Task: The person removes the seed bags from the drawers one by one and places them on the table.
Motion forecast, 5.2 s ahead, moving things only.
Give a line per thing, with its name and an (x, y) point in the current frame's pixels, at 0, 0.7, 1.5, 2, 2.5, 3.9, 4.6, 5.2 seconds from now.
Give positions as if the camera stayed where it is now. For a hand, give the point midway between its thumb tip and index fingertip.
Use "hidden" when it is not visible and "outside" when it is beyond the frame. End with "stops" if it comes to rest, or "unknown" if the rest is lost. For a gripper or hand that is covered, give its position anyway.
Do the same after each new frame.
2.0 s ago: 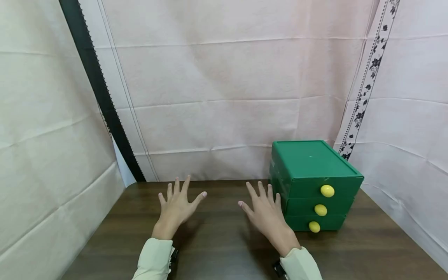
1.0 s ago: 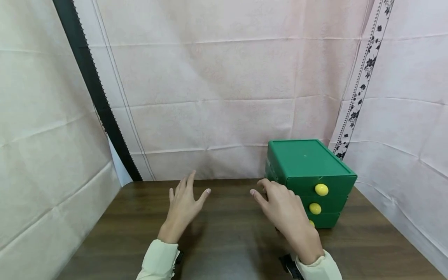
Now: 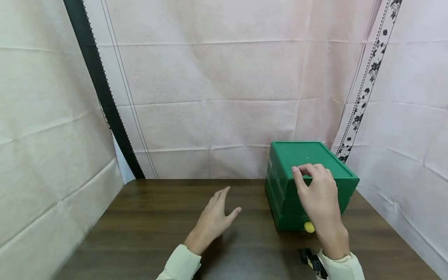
green three-drawer cabinet: (305, 173) (305, 173) (305, 173) (305, 178) (306, 179) (281, 189) (275, 190) (273, 191)
left hand: (234, 197) (257, 211) (283, 212) (286, 210) (281, 208) (257, 194) (244, 197) (240, 202)
right hand: (293, 170) (321, 163) (355, 165) (347, 167) (346, 171) (318, 176) (306, 179) (300, 172)

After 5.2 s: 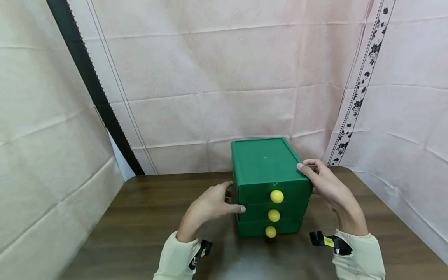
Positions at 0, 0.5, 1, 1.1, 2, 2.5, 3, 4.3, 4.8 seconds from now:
green three-drawer cabinet: (270, 185) (271, 184) (264, 186) (261, 186) (245, 186) stops
left hand: (239, 195) (241, 200) (237, 208) (235, 209) (218, 208) (206, 179) (209, 151) unknown
right hand: (299, 163) (295, 157) (288, 161) (285, 162) (272, 162) (273, 161) (275, 163) (277, 165) (272, 175)

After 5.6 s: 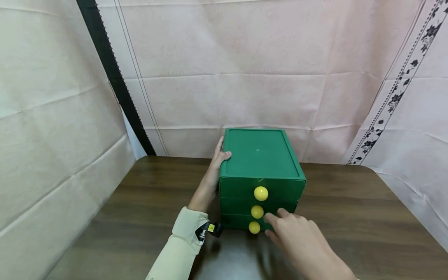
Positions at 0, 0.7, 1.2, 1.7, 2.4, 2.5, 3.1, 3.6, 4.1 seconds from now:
green drawer with yellow knob: (253, 222) (255, 222) (254, 222) (255, 227) (257, 231) (257, 232) (258, 238) (259, 242) (259, 247)
right hand: (265, 231) (255, 236) (253, 234) (252, 243) (253, 250) (252, 251) (252, 264) (247, 277) outside

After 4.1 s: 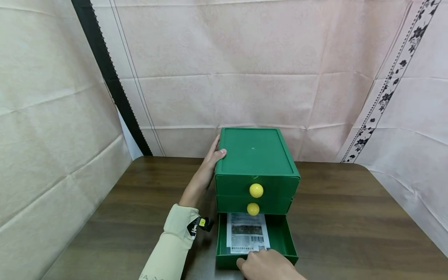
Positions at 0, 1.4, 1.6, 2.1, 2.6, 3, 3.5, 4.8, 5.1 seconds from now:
white and teal seed bag: (248, 233) (248, 233) (248, 233) (248, 233) (245, 238) (245, 238) (236, 238) (237, 249) (239, 250)
right hand: outside (254, 279) (264, 258) (267, 247) (264, 245) (263, 246) (256, 242) (244, 245) (246, 243)

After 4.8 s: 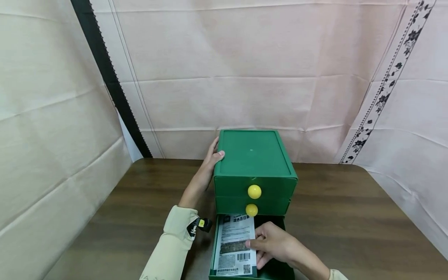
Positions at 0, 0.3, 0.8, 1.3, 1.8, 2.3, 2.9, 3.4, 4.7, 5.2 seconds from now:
white and teal seed bag: (236, 245) (237, 245) (237, 240) (241, 243) (254, 249) (263, 252) (270, 254) (274, 254) (296, 253) (313, 249)
right hand: (243, 245) (245, 243) (247, 238) (250, 238) (262, 239) (272, 242) (274, 240) (277, 241) (298, 237) (313, 233)

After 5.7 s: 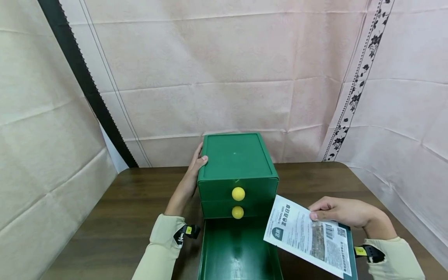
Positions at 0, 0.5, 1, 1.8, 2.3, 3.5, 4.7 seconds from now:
white and teal seed bag: (309, 237) (311, 224) (312, 215) (314, 205) (303, 200) (290, 208) (290, 208)
right hand: (308, 222) (311, 212) (312, 205) (315, 201) (304, 197) (302, 210) (297, 187)

